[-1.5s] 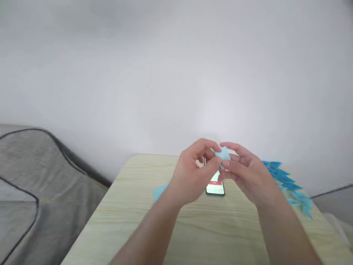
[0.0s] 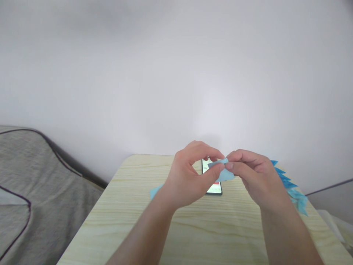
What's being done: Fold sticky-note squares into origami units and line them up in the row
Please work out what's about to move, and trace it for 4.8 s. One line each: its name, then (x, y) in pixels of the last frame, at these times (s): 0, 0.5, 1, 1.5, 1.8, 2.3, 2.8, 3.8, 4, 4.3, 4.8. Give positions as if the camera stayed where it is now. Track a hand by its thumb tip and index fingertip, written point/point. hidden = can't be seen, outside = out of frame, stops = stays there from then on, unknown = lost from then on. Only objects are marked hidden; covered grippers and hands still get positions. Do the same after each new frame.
light blue folded sticky note: (223, 169) (224, 170) (222, 163) (221, 166) (223, 165) (222, 161) (223, 159) (219, 231) (220, 234) (220, 236) (221, 239)
left hand: (223, 167)/(226, 162) (223, 166)/(228, 163) (219, 161)/(219, 163) (220, 164)/(221, 166) (220, 163)/(220, 166) (218, 157)/(216, 162) (218, 156)/(216, 160) (216, 244)/(218, 225) (214, 245)/(219, 235) stops
right hand: (225, 163)/(227, 166) (225, 161)/(225, 167) (226, 165)/(226, 164) (226, 163)/(226, 165) (230, 163)/(230, 165) (220, 167)/(219, 172) (223, 168)/(222, 175) (231, 235)/(224, 230) (231, 241)/(224, 236) (232, 242)/(224, 238) (232, 242)/(225, 239)

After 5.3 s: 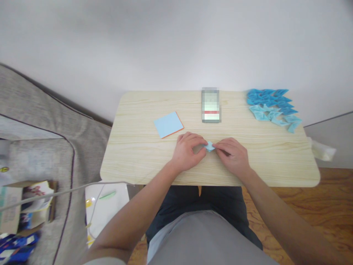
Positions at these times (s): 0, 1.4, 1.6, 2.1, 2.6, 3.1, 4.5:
left hand: (204, 149)/(208, 145) (207, 149)/(210, 150) (208, 148)/(209, 148) (208, 144)/(206, 146) (208, 144)/(205, 146) (207, 145)/(207, 142) (206, 144)/(210, 137)
right hand: (218, 149)/(212, 147) (218, 151)/(216, 148) (218, 151)/(217, 149) (218, 146)/(219, 146) (217, 146)/(220, 147) (217, 144)/(219, 145) (213, 145)/(216, 143)

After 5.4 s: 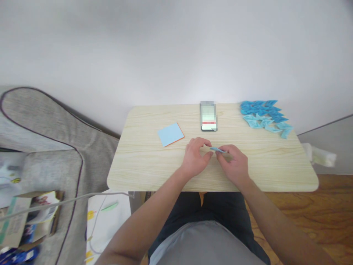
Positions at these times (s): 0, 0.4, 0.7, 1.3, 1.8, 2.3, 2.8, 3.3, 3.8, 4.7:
light blue folded sticky note: (217, 150) (212, 155) (211, 153) (210, 152) (210, 152) (210, 152) (212, 153) (209, 152) (210, 152) (202, 125)
left hand: (211, 153)/(212, 148) (206, 155)/(209, 156) (205, 156)/(208, 156) (204, 155)/(205, 155) (206, 153)/(205, 154) (206, 154)/(205, 153) (206, 154)/(210, 152) (206, 153)/(210, 149) (205, 154)/(210, 149) (202, 123)/(200, 124)
right hand: (219, 152)/(218, 151) (216, 159)/(213, 157) (216, 159)/(215, 158) (216, 155)/(217, 155) (215, 154)/(218, 155) (215, 152)/(219, 155) (219, 154)/(218, 155) (212, 153)/(217, 153) (213, 155)/(217, 153) (206, 126)/(205, 120)

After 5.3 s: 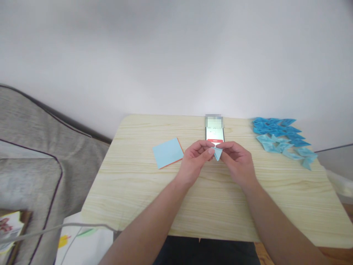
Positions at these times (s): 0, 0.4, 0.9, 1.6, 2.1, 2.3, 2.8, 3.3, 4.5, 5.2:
light blue folded sticky note: (217, 152) (217, 152) (217, 154) (219, 158) (220, 156) (221, 157) (219, 160) (217, 155) stops
left hand: (214, 150)/(214, 147) (219, 152)/(215, 150) (215, 153)/(215, 152) (217, 156)/(218, 157) (217, 155)/(219, 153) (217, 155)/(219, 153) (219, 157)/(219, 153) (214, 156)/(217, 154) (214, 155)/(217, 157) (213, 155)/(213, 159)
right hand: (218, 152)/(218, 148) (221, 152)/(219, 150) (222, 153)/(221, 152) (224, 154)/(224, 152) (224, 154)/(227, 154) (224, 154)/(223, 149) (219, 158)/(218, 153) (219, 155)/(220, 151) (218, 155)/(218, 153) (218, 153)/(218, 154)

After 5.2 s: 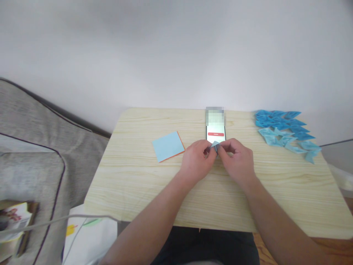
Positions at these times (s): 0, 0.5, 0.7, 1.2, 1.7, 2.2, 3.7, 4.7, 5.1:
left hand: (214, 148)/(213, 152) (214, 148)/(217, 148) (213, 147)/(217, 147) (212, 146)/(215, 145) (211, 145)/(214, 146) (211, 148)/(213, 149) (215, 147)/(217, 143) (218, 147)/(216, 141) (216, 144)/(214, 142)
right hand: (218, 146)/(218, 148) (218, 147)/(218, 147) (218, 147)/(219, 147) (218, 147)/(219, 147) (218, 148)/(219, 148) (217, 147)/(220, 152) (219, 146)/(219, 148) (221, 143)/(219, 141) (221, 144)/(220, 140)

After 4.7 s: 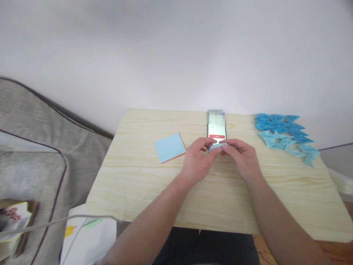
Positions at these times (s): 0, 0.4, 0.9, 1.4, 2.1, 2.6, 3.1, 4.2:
left hand: (220, 149)/(217, 143) (217, 146)/(216, 144) (218, 146)/(216, 146) (218, 146)/(218, 147) (216, 147)/(215, 148) (217, 147)/(217, 149) (213, 144)/(212, 146) (213, 144)/(211, 144)
right hand: (222, 145)/(220, 143) (222, 146)/(221, 142) (223, 146)/(223, 143) (224, 146)/(223, 144) (225, 145)/(225, 144) (223, 146)/(223, 147) (223, 144)/(222, 148) (226, 143)/(226, 153)

